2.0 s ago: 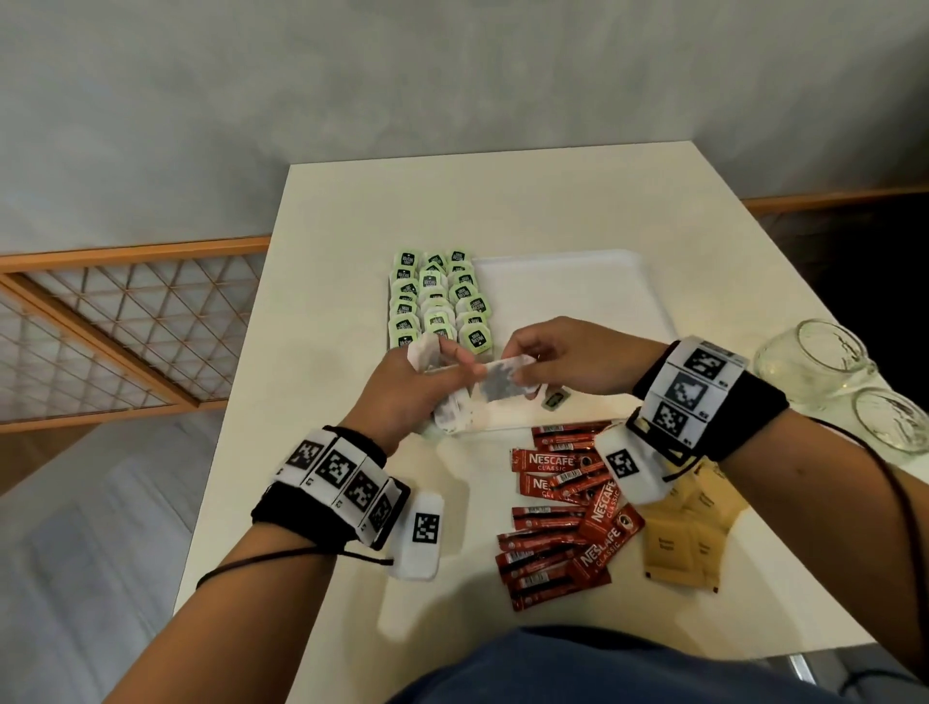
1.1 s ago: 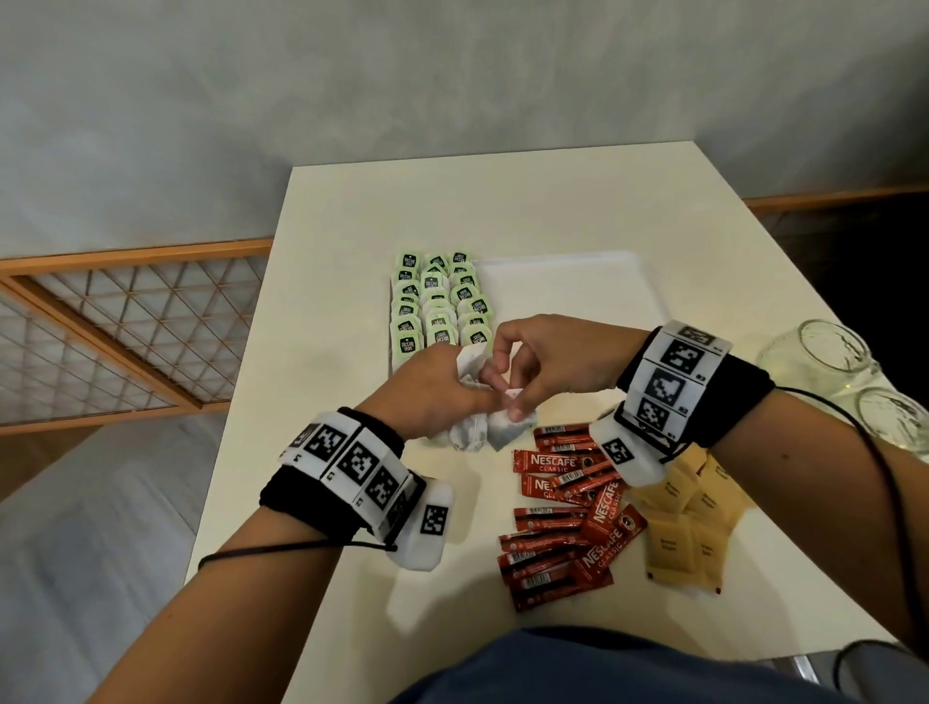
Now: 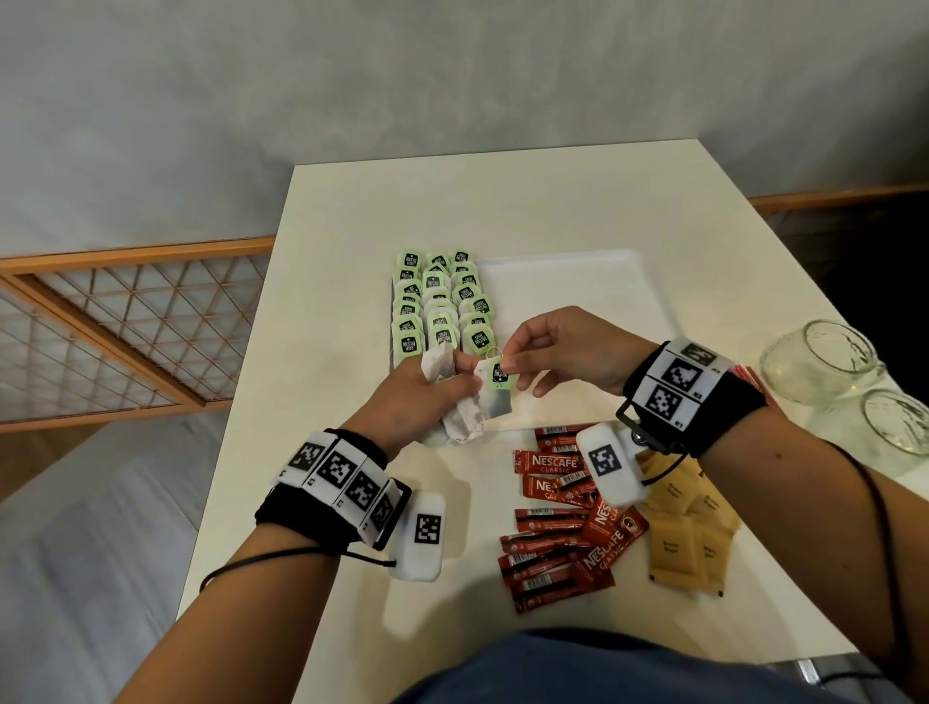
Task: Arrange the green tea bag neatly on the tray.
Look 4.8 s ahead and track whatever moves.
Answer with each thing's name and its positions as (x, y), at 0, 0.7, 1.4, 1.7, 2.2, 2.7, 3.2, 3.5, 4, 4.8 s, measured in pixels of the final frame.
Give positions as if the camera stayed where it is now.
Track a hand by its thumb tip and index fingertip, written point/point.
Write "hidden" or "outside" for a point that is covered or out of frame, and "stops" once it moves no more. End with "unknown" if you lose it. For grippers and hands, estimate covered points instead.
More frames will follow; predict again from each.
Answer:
bunch of green tea bags: (451, 392) (360, 382) (362, 374) (394, 375) (393, 365) (436, 367) (360, 368) (371, 371) (429, 383) (406, 343)
green-tagged tea bag: (496, 385) (437, 400) (404, 364) hidden hidden hidden (408, 364) stops
green-tagged tea bag: hidden hidden hidden hidden (454, 362) (469, 363) (452, 386) (444, 366) hidden hidden
left hand: (478, 375)/(485, 371) (373, 359)/(379, 367) (358, 343)/(374, 348) (394, 340)/(409, 346) (409, 322)/(415, 342) (465, 357)/(457, 371) (376, 354)/(386, 361) (387, 347)/(397, 353) (441, 354)/(454, 359) (447, 345)/(448, 352)
right hand: (503, 370)/(506, 364) (442, 387)/(438, 382) (411, 358)/(415, 354) (413, 396)/(403, 350) (472, 345)/(471, 344) (465, 354)/(465, 348) (451, 365)/(446, 362) (441, 351)/(436, 344) (443, 407)/(435, 378) (463, 374)/(462, 342)

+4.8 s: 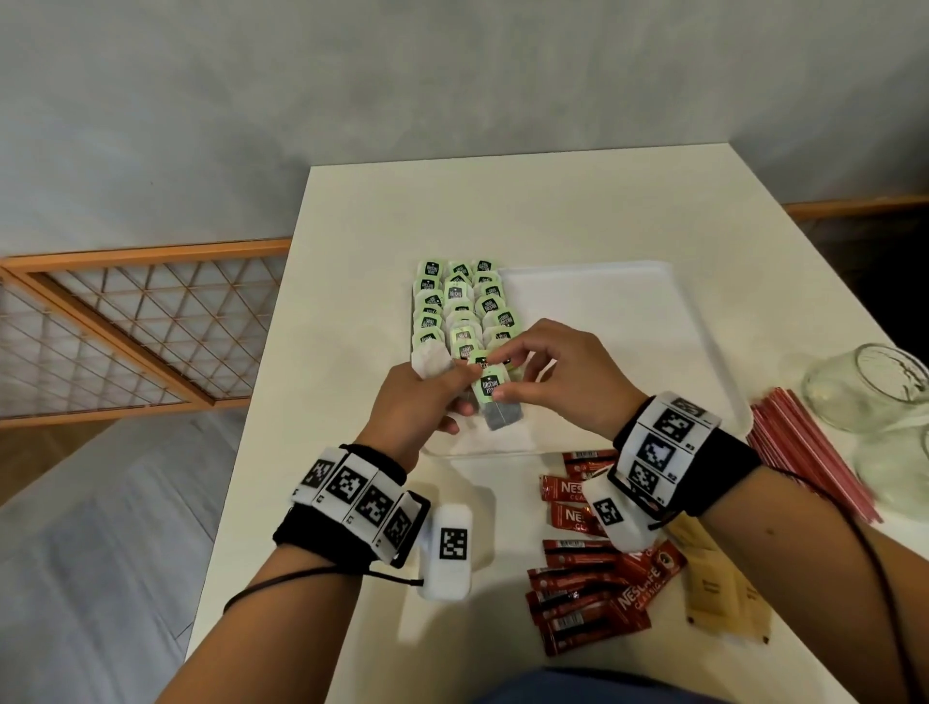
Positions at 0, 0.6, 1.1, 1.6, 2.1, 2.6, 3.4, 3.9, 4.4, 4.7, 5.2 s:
bunch of green tea bags: (431, 361) (382, 349) (391, 358) (423, 373) (425, 392) (465, 405) (455, 379) (436, 375) (444, 375) hidden hidden
green-tagged tea bag: (495, 393) (520, 404) (504, 379) (504, 372) stops
green-tagged tea bag: hidden hidden hidden (491, 393) (508, 401) stops
green-tagged tea bag: hidden hidden hidden hidden hidden (478, 395) (487, 382) (477, 379) (483, 381) (477, 427) (470, 403)
left hand: (475, 365)/(476, 372) (422, 351)/(424, 354) (430, 364)/(429, 367) (451, 360)/(454, 373) (429, 371)/(448, 377) (499, 406)/(496, 394) (482, 366)/(483, 377) (462, 360)/(469, 389) (473, 357)/(481, 374) (419, 348)/(435, 356) (406, 354)/(432, 351)
right hand: (492, 397)/(491, 362) (518, 391)/(521, 382) (505, 370)/(511, 358) (490, 375)/(494, 378) (513, 388)/(521, 382) (481, 388)/(483, 381) (503, 344)/(513, 357) (506, 365)/(503, 362) (489, 364)/(489, 352) (482, 418)/(482, 412) (475, 387)/(482, 379)

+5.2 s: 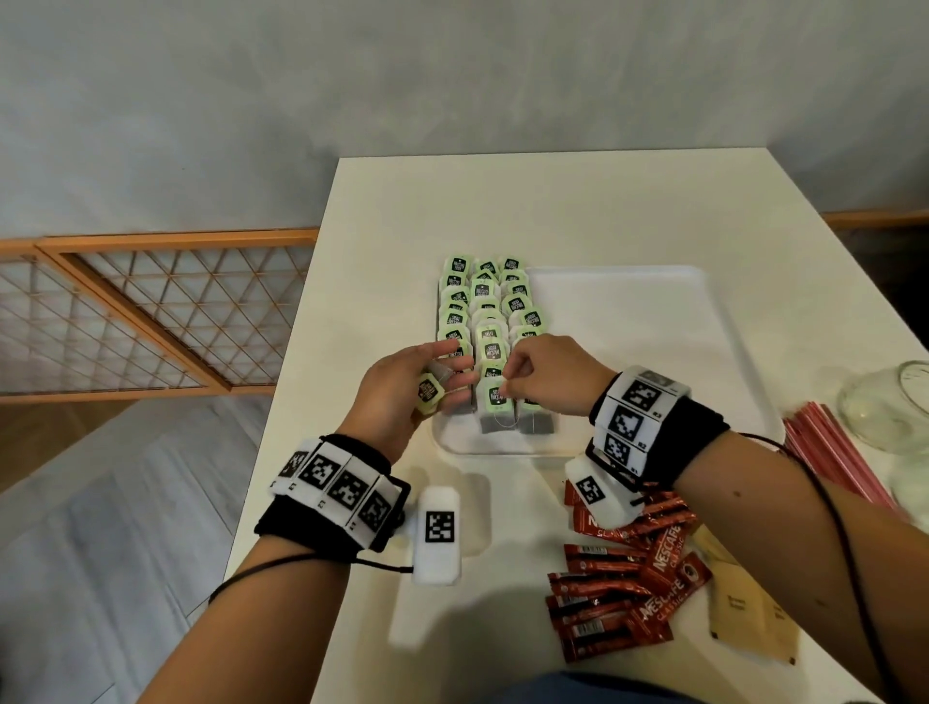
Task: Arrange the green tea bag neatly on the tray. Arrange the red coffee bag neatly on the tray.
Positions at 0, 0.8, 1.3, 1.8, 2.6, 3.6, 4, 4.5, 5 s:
green-tagged tea bag: (433, 386) (457, 357) (451, 412) (455, 415) (455, 415) (455, 415) hidden hidden hidden
bunch of red coffee sachets: (624, 518) (624, 518) (624, 518) (624, 518) (636, 496) (595, 372) (526, 283) (506, 276) (552, 270)
red Nescafe sachet: hidden hidden hidden hidden hidden (629, 370) (586, 289) (553, 280) (557, 278)
left hand: (434, 350)/(459, 348) (444, 347)/(446, 349) (453, 389)/(453, 389) (627, 502)/(608, 453) (606, 502)/(596, 487) (621, 354)/(609, 385) (535, 276)/(544, 294) (519, 274)/(518, 288) (579, 279)/(567, 291)
right hand: (501, 386)/(508, 378) (508, 366)/(509, 366) (578, 361)/(579, 363) (676, 531)/(650, 476) (667, 501)/(652, 485) (658, 369)/(644, 376) (618, 287)/(615, 286) (575, 272)/(589, 273) (582, 265)/(575, 276)

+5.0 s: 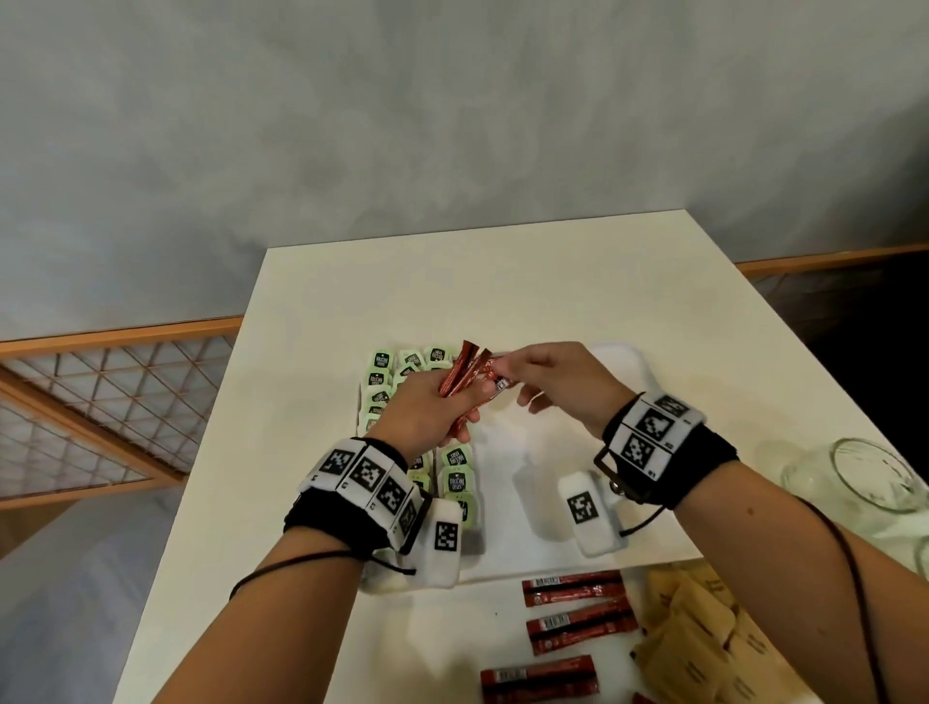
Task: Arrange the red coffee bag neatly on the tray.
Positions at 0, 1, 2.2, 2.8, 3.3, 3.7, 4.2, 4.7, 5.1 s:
bunch of red coffee sachets: (464, 375) (471, 392) (460, 383) (429, 359) (444, 385) (486, 404) hidden hidden hidden
red Nescafe sachet: hidden (508, 410) (506, 401) (497, 391) (494, 377) stops
red Nescafe sachet: hidden hidden hidden hidden hidden hidden (507, 415) (523, 401) (496, 390)
red Nescafe sachet: hidden hidden hidden hidden hidden hidden (454, 406) (427, 376) (432, 388)
left hand: (494, 381)/(486, 392) (481, 408)/(484, 433) (500, 404)/(494, 408) (450, 370)/(450, 376) (453, 398)/(470, 397) (500, 413)/(504, 405) (483, 416)/(481, 436) (426, 397)/(431, 400) (432, 408)/(433, 415)
right hand: (498, 363)/(494, 372) (541, 390)/(542, 386) (521, 433)/(518, 426) (520, 393)/(534, 374) (508, 355)/(533, 373) (513, 392)/(504, 386) (541, 400)/(538, 395) (555, 394)/(557, 398) (524, 382)/(531, 387)

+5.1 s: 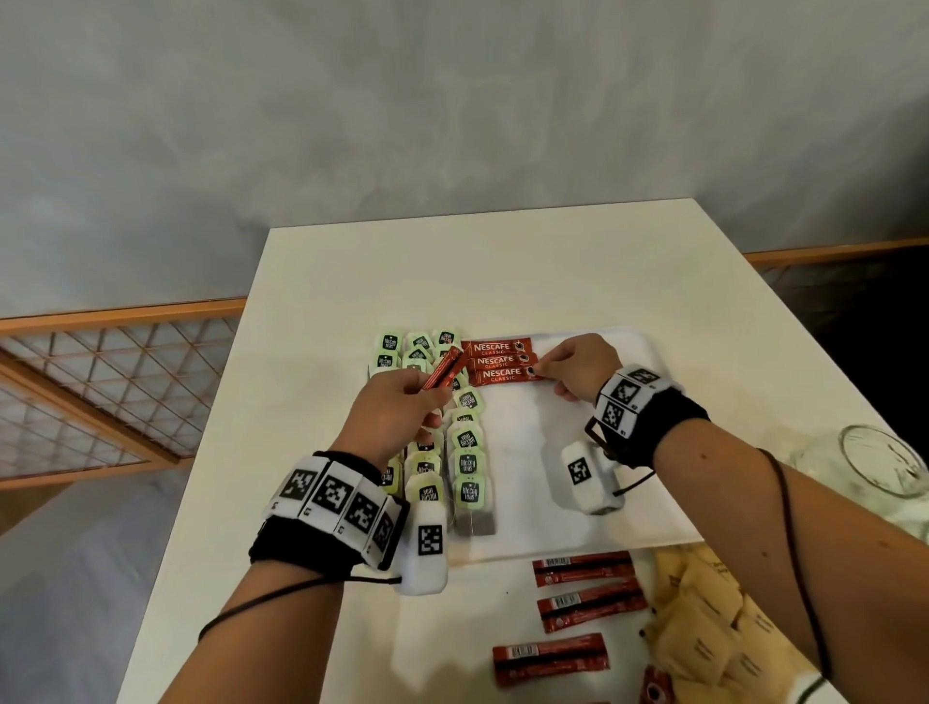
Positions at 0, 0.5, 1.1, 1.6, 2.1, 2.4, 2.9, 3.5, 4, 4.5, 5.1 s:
red Nescafe sachet: (444, 370) (488, 394) (506, 381) (532, 398) (513, 391) stops
bunch of red coffee sachets: hidden hidden hidden hidden hidden hidden outside outside (533, 646) (534, 533) (449, 414)
red Nescafe sachet: (656, 687) (656, 687) (656, 687) (656, 687) (656, 687) (656, 687) (656, 687) outside (607, 626) (574, 527) (548, 432)
left hand: (444, 390)/(444, 397) (495, 408)/(501, 378) (481, 390)/(484, 376) (447, 370)/(447, 353) (455, 371)/(448, 355) (455, 374)/(448, 358) (579, 633)/(558, 597) outside/(561, 652) (545, 592)/(546, 621) (571, 527)/(550, 541) (443, 391)/(461, 409)
right hand: (533, 367)/(541, 371) (505, 371)/(497, 387) (543, 363)/(537, 372) (565, 385)/(566, 398) (537, 382)/(551, 378) (539, 378)/(553, 381) (585, 575)/(592, 553) outside (637, 659)/(628, 640) (599, 532)/(597, 527) (587, 422)/(580, 429)

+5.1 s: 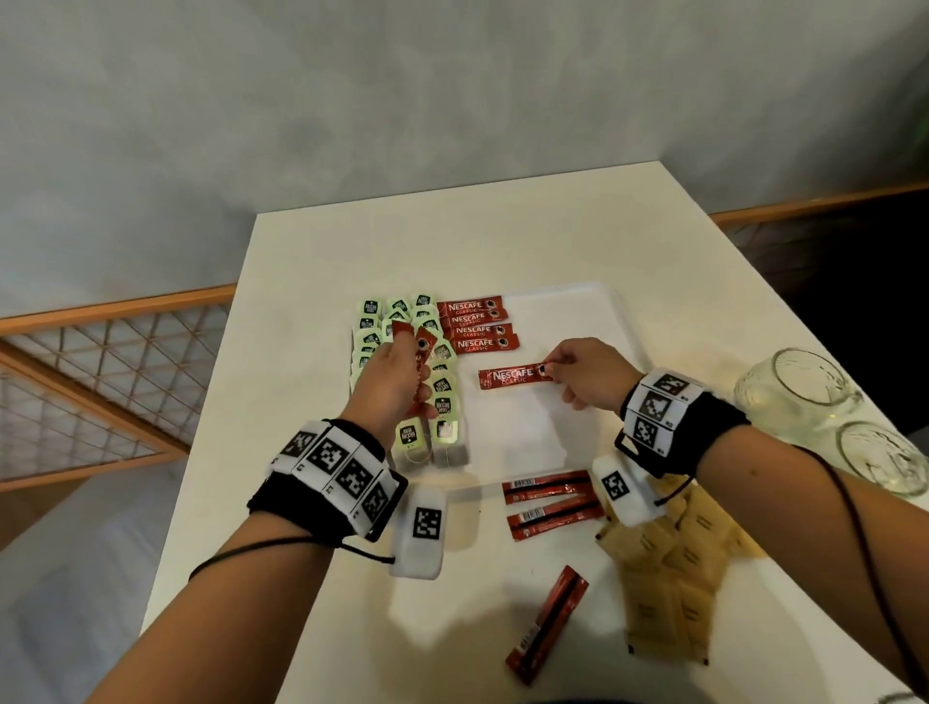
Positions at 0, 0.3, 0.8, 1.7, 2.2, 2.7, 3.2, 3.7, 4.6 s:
bunch of red coffee sachets: (415, 353) (413, 350) (425, 353) (438, 359) (445, 354) (401, 316) (399, 335) (456, 369) (421, 354)
red Nescafe sachet: (515, 376) (495, 362) (486, 354) (477, 355) stops
red Nescafe sachet: hidden hidden hidden (487, 365) (493, 365) (523, 387) (493, 372) stops
red Nescafe sachet: hidden hidden hidden hidden hidden hidden hidden (482, 377) (539, 415)
left hand: (411, 337)/(429, 352) (417, 338)/(425, 342) (436, 343)/(440, 347) (481, 375)/(467, 380) (477, 374)/(477, 369) (402, 335)/(412, 340) (411, 346)/(410, 347) (488, 405)/(485, 376) (430, 372)/(433, 377)
right hand: (548, 363)/(544, 371) (523, 353)/(526, 360) (511, 346)/(522, 346) (501, 354)/(496, 352) (518, 357)/(510, 354) (548, 380)/(559, 380) (519, 369)/(533, 374) (496, 359)/(503, 363) (568, 398)/(569, 404)

